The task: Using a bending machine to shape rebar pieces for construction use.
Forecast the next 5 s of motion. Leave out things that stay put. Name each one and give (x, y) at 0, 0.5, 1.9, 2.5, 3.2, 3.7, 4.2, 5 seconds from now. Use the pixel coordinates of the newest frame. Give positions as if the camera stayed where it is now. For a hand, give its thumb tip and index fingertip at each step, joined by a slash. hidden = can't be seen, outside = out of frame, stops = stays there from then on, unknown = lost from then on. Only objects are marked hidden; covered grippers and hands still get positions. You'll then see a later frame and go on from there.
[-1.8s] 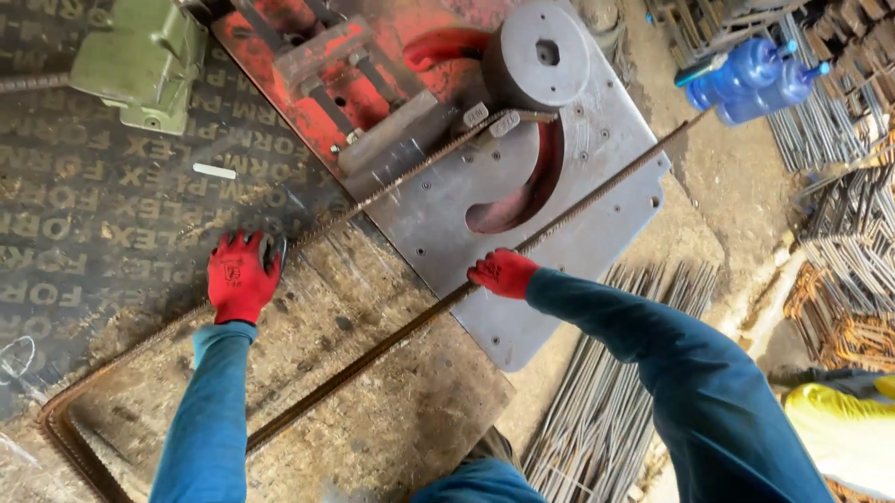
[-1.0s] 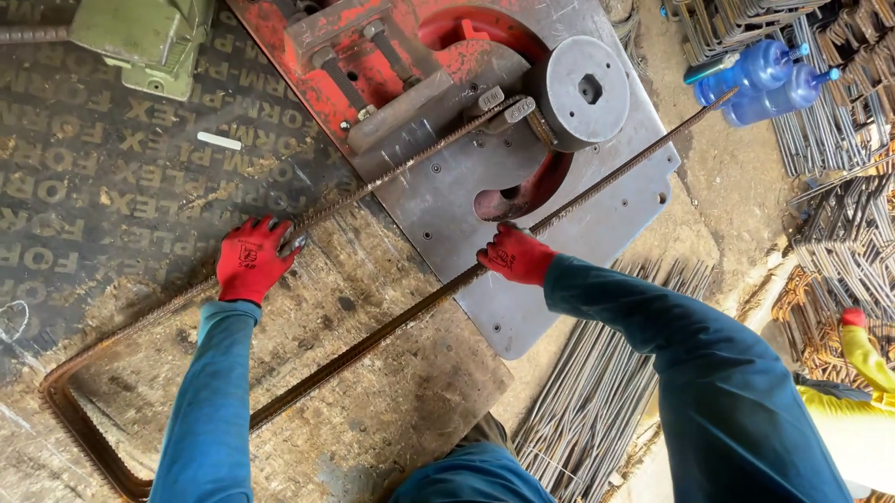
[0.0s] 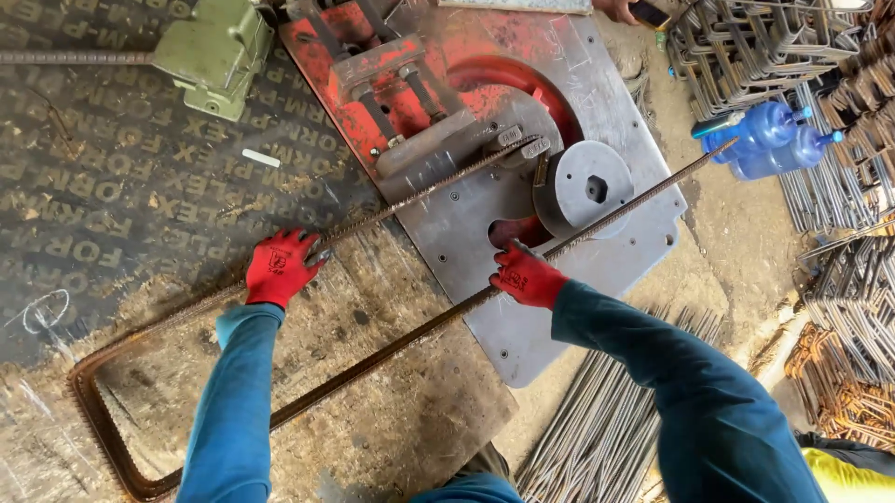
bundle of bent rusty rebar: (413, 337) (416, 335) (420, 337) (436, 328) (443, 279) (387, 209) (398, 228) (411, 233)
left hand: (323, 260)/(315, 241) (323, 261)/(315, 242) (316, 251)/(313, 225) (316, 262)/(302, 253) (401, 326)/(382, 313) (407, 330)/(412, 358) (404, 335)/(403, 338) (432, 366)/(425, 351)
right hand: (503, 283)/(512, 279) (505, 291)/(512, 285) (495, 290)/(501, 289) (493, 300)/(500, 294) (484, 257)/(487, 257) (446, 195)/(434, 178) (450, 200)/(430, 178) (518, 386)/(494, 351)

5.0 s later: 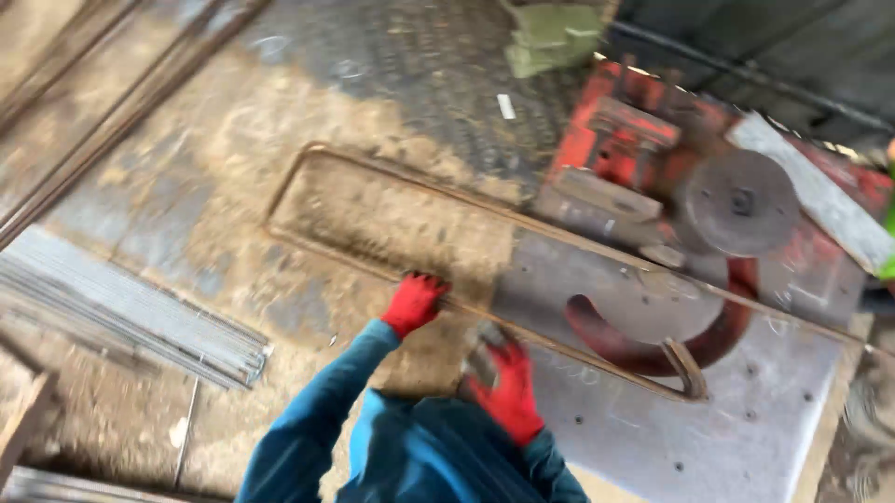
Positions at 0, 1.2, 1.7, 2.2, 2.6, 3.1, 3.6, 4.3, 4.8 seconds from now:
bundle of bent rusty rebar: (524, 221) (468, 204) (462, 207) (474, 217) (478, 227) (460, 212) (459, 205) (468, 224) (457, 222)
left hand: (436, 306)/(444, 291) (343, 165)/(338, 170) (304, 216)/(289, 192) (283, 230)/(285, 230) (282, 236)/(273, 234) (311, 157)/(309, 164) (319, 152)/(318, 163) (287, 248)/(277, 253) (279, 223)/(267, 225)
right hand: (461, 374)/(477, 336) (473, 320)/(476, 320) (481, 334)/(485, 325) (493, 343)/(495, 330) (487, 348)/(488, 328) (479, 342)/(480, 321) (466, 332)/(471, 313) (477, 345)/(479, 335) (468, 344)/(470, 326)

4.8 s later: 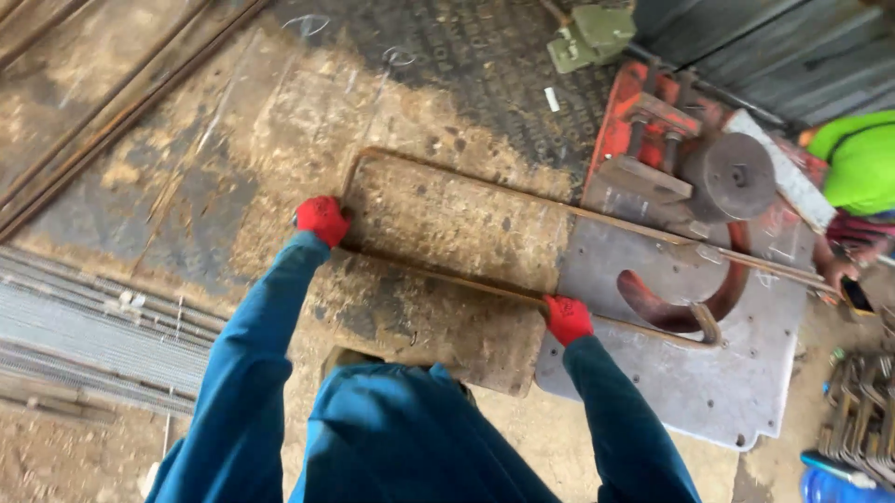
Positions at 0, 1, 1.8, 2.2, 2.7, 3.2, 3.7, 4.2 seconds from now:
bundle of bent rusty rebar: (538, 200) (476, 123) (483, 125) (472, 122) (453, 112) (447, 100) stops
left hand: (351, 210)/(332, 214) (286, 107)/(276, 110) (331, 63)/(339, 67) (331, 63)/(325, 52) (286, 128)/(282, 129) (276, 109)/(274, 114) (280, 119)/(277, 116) (289, 123)/(286, 122)
right hand: (545, 314)/(543, 298) (468, 242)/(470, 233) (475, 248)/(480, 232) (476, 250)/(482, 236) (469, 236)/(471, 229) (467, 235)/(473, 227) (464, 230)/(470, 221) (479, 238)/(481, 230)

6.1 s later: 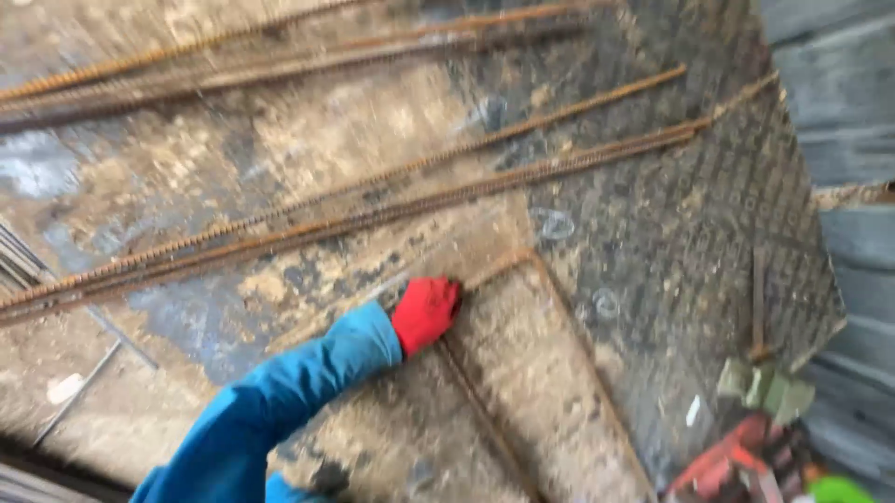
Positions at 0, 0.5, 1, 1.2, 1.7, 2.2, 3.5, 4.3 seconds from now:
bundle of bent rusty rebar: (601, 380) (596, 372) (601, 370) (600, 374) (628, 416) (628, 409) (625, 393) (619, 402)
left hand: (454, 298)/(453, 287) (451, 293)/(441, 297) (463, 276)/(448, 284) (463, 277)/(449, 281) (448, 265)/(444, 261) (462, 262)/(437, 246) (496, 266)/(455, 245) unknown

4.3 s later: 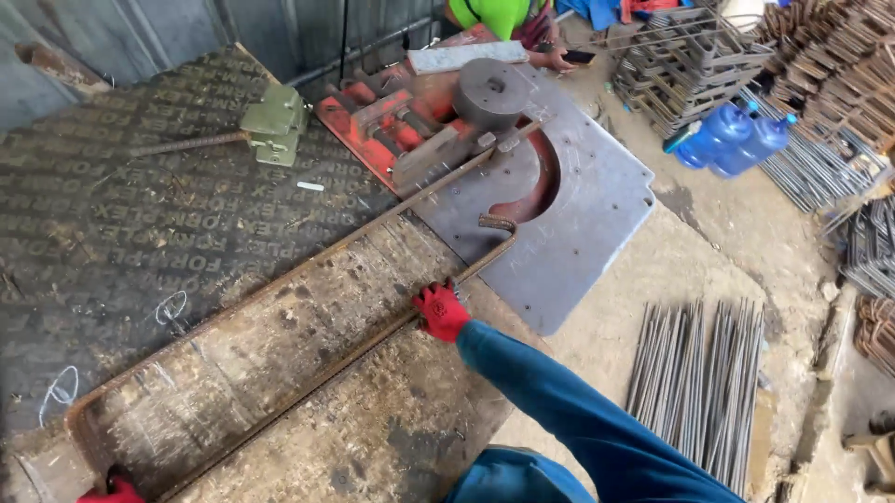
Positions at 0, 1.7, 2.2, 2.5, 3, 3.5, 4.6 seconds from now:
right hand: (415, 323)/(412, 296) (413, 316)/(415, 315) (411, 318)/(413, 315) (413, 322)/(413, 316) (417, 319)/(416, 311) (428, 314)/(418, 303) (443, 308)/(430, 299)

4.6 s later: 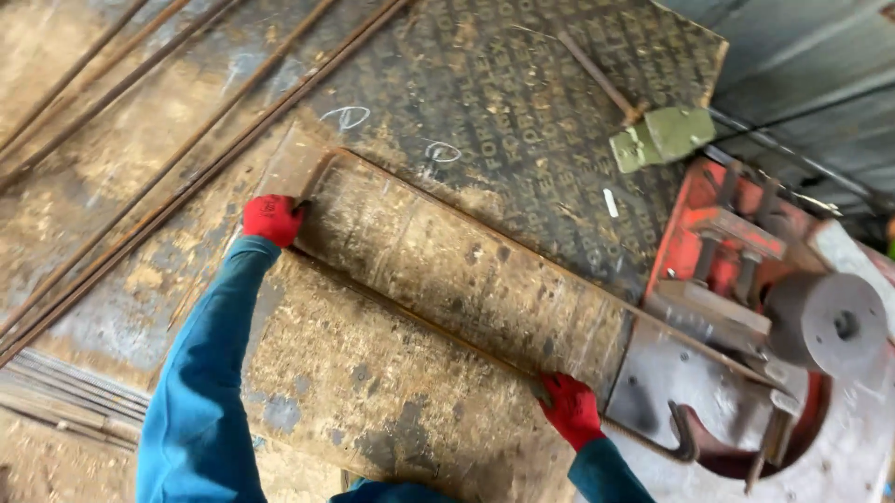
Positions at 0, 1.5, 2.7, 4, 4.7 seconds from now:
bundle of bent rusty rebar: (538, 258) (590, 281) (604, 284) (618, 283) (631, 291)
left hand: (309, 201)/(290, 213) (388, 231)/(376, 244) (415, 240)/(397, 249) (408, 227)/(381, 237) (409, 230)/(374, 239)
right hand: (538, 394)/(540, 376) (610, 420)/(616, 406) (565, 370)/(576, 387) (558, 359)/(559, 367) (546, 349)/(548, 350)

